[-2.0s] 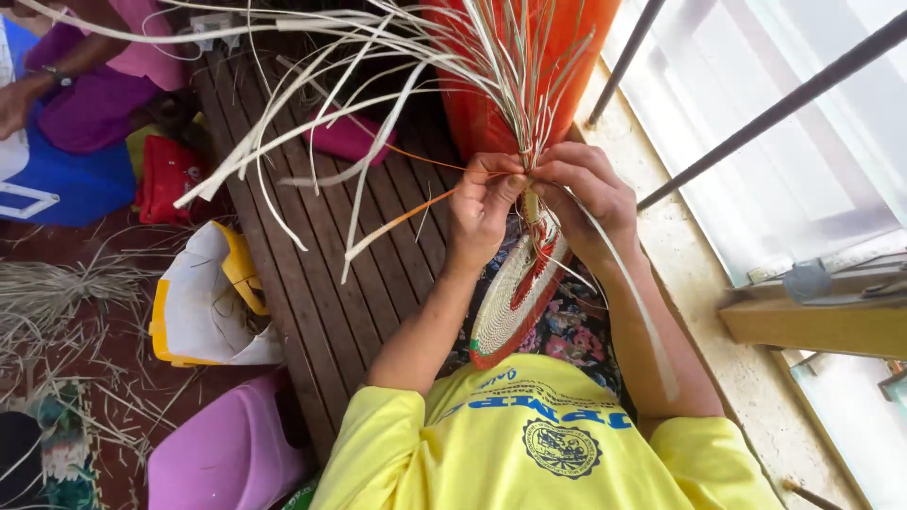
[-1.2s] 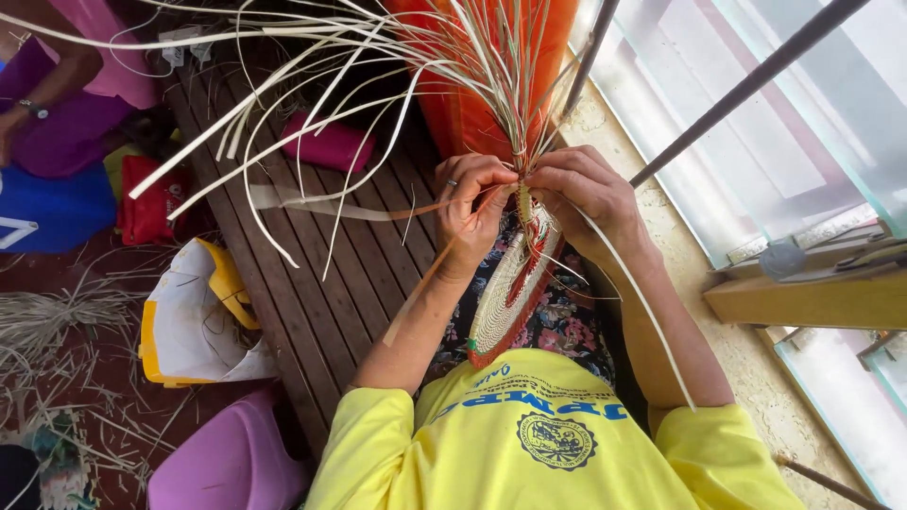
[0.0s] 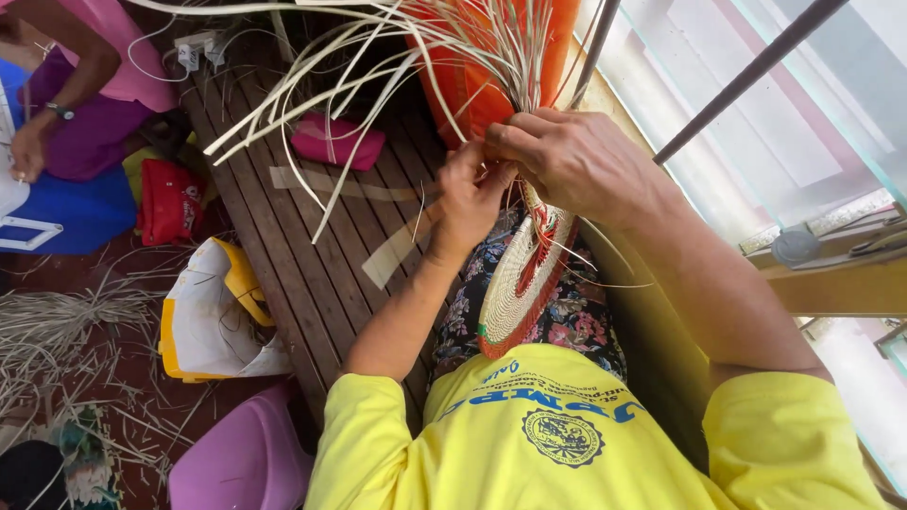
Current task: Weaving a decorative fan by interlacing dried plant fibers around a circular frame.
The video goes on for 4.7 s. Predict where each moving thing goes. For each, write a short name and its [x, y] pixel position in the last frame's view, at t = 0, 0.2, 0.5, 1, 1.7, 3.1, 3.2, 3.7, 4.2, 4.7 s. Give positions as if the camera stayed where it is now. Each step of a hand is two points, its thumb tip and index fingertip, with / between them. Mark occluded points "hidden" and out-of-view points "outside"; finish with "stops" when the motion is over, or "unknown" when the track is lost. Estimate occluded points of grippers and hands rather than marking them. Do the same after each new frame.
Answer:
left hand: [518, 162]/[510, 162] [509, 155]/[505, 152] [501, 151]/[495, 155] [506, 146]/[498, 148] [517, 152]/[516, 149] [515, 188]/[525, 187] [522, 184]/[524, 183] [489, 151]/[484, 145] [508, 191]/[520, 186] [478, 161]/[476, 153]
right hand: [513, 161]/[495, 149] [521, 162]/[495, 152] [513, 168]/[493, 162] [514, 163]/[499, 176] [498, 250]/[492, 252] [486, 128]/[503, 130] [480, 127]/[501, 126] [495, 168]/[497, 156] [472, 143]/[494, 133] [500, 175]/[498, 159]

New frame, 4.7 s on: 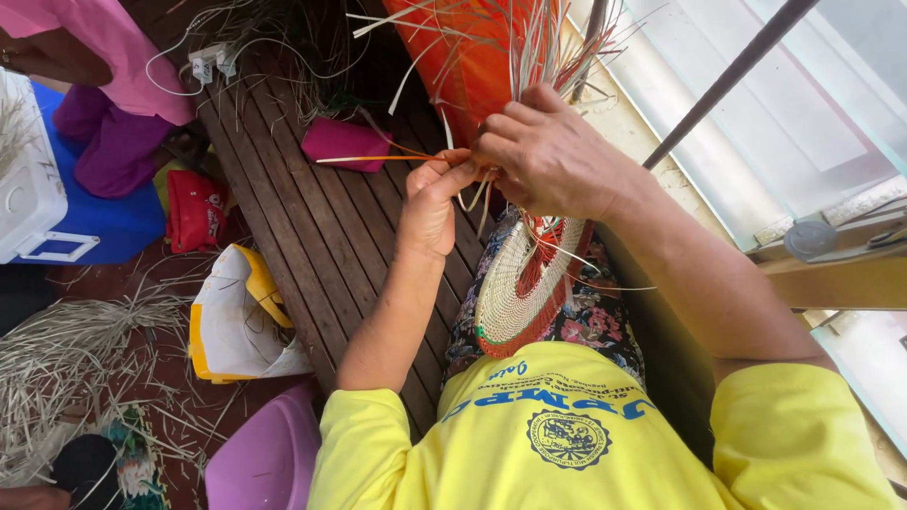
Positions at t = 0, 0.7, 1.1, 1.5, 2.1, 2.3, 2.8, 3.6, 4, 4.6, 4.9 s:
left hand: [476, 163]/[474, 155] [500, 197]/[510, 202] [461, 173]/[460, 164] [468, 183]/[470, 177] [460, 186]/[456, 175] [457, 185]/[453, 173] [486, 224]/[497, 219] [454, 193]/[449, 183] [448, 188]/[449, 181] [471, 218]/[482, 215] [451, 205]/[448, 194]
right hand: [496, 177]/[493, 161] [470, 140]/[474, 132] [488, 188]/[473, 171] [476, 157]/[474, 159] [481, 200]/[437, 176] [479, 193]/[450, 180] [451, 168]/[452, 163] [454, 207]/[466, 196] [451, 206]/[471, 198] [451, 158]/[451, 147] [481, 209]/[435, 189]

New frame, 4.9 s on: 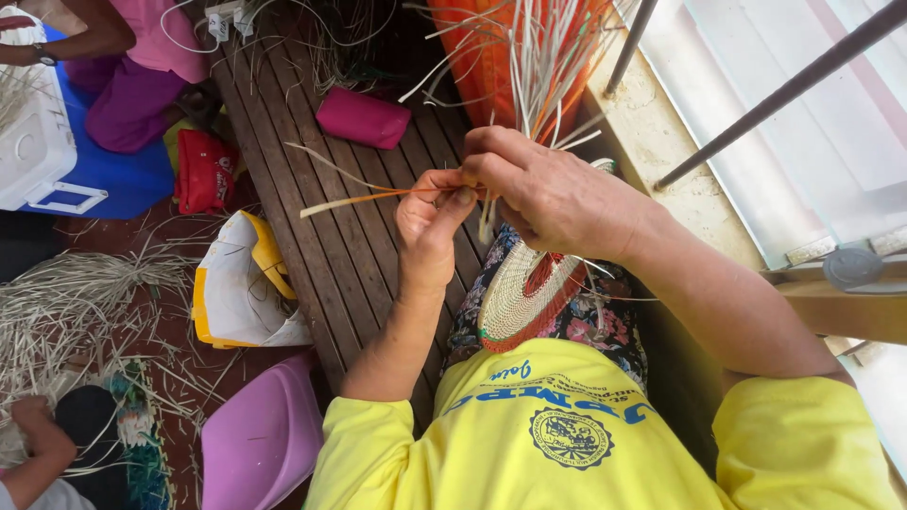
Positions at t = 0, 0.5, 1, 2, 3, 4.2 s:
left hand: [472, 194]/[469, 181] [468, 190]/[475, 182] [468, 190]/[476, 183] [462, 186]/[466, 178] [461, 179]/[460, 167] [458, 176]/[456, 162]
right hand: [504, 201]/[460, 176] [483, 181]/[479, 177] [464, 168]/[473, 163] [465, 180]/[472, 170] [466, 189]/[480, 173] [470, 197]/[474, 188]

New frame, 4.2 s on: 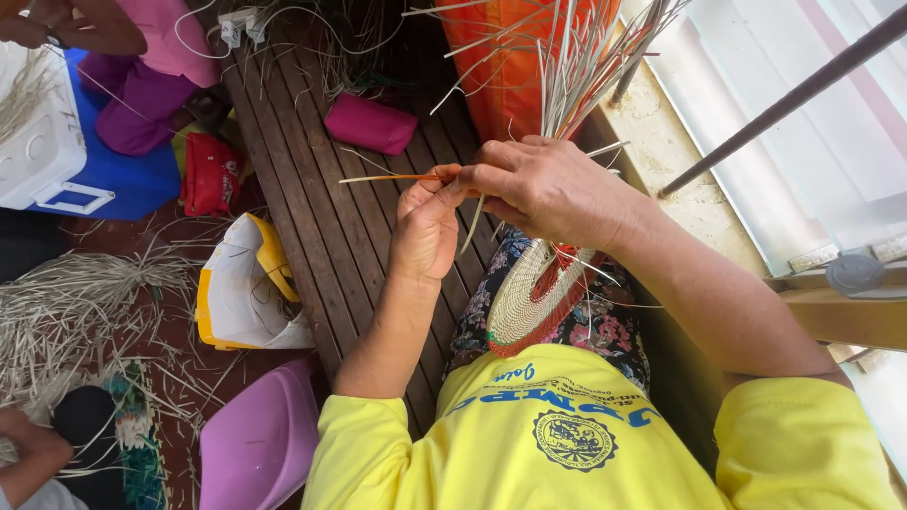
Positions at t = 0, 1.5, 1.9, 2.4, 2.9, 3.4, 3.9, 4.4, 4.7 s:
round woven fan with loose fiber ends: [551, 266] [552, 265] [539, 266] [544, 270] [551, 266] [571, 261] [567, 266] [583, 270] [535, 260]
left hand: [465, 181]/[464, 168] [481, 219]/[491, 216] [454, 181]/[459, 170] [466, 187]/[465, 179] [469, 203]/[472, 203] [478, 260]/[476, 237] [442, 199]/[428, 188] [460, 206]/[465, 209] [467, 218]/[476, 217]
right hand: [479, 201]/[483, 192] [454, 159]/[462, 154] [456, 200]/[469, 198] [463, 189]/[475, 194] [474, 190]/[489, 190] [484, 182]/[499, 190] [449, 192]/[454, 192] [485, 203]/[495, 197] [498, 235]/[485, 227]

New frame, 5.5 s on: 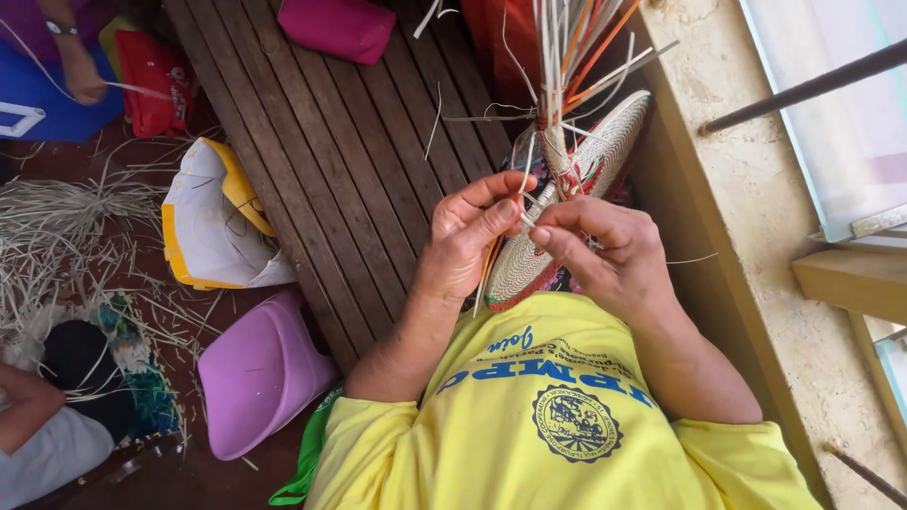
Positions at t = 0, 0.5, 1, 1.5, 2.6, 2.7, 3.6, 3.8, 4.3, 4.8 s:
round woven fan with loose fiber ends: [567, 205] [570, 203] [567, 199] [565, 200] [570, 205] [572, 204] [579, 211] [580, 211] [587, 210] [569, 225]
left hand: [519, 204]/[526, 180] [523, 216]/[518, 201] [525, 215]/[515, 203] [521, 213]/[512, 199] [509, 219]/[515, 200] [512, 220]/[517, 203] [504, 222]/[508, 215] [506, 227]/[509, 216] [516, 225]/[484, 251] [501, 209]/[517, 204]
right hand: [533, 233]/[535, 234] [536, 223]/[540, 229] [537, 221]/[539, 229] [533, 217]/[533, 224] [517, 203]/[510, 171] [518, 204]/[508, 193] [498, 180]/[496, 181] [498, 175]/[483, 175] [495, 177]/[481, 174] [547, 170]/[559, 150]

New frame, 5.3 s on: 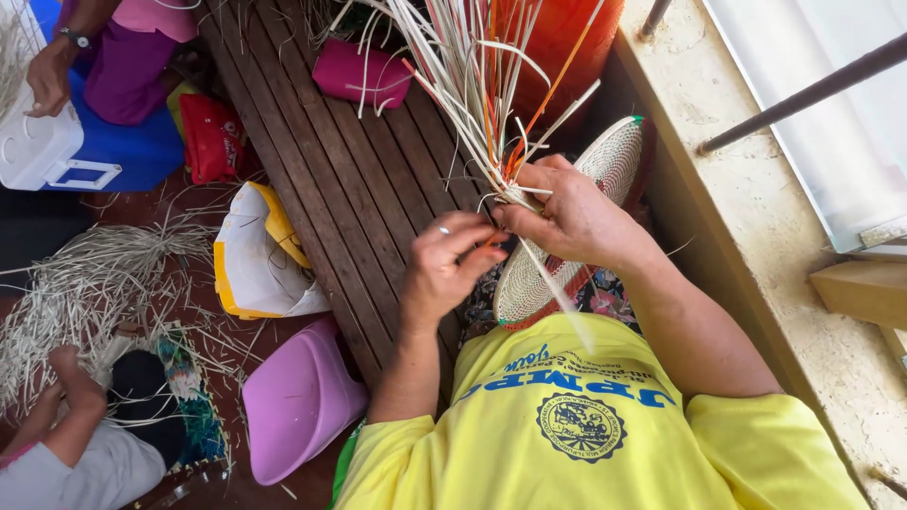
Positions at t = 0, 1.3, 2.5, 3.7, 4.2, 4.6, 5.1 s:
round woven fan with loose fiber ends: [570, 222] [548, 231] [543, 235] [500, 262] [508, 257] [495, 254] [488, 230]
left hand: [500, 244]/[497, 232] [505, 188]/[503, 154] [501, 193]/[496, 150] [460, 167]/[471, 119] [468, 164]/[468, 110] [440, 148]/[444, 106] [420, 114]/[440, 76]
right hand: [499, 213]/[517, 215] [524, 235]/[537, 181] [504, 228]/[503, 224] [472, 193]/[469, 162] [468, 196]/[450, 164] [449, 216]/[440, 202] [489, 172]/[463, 141]

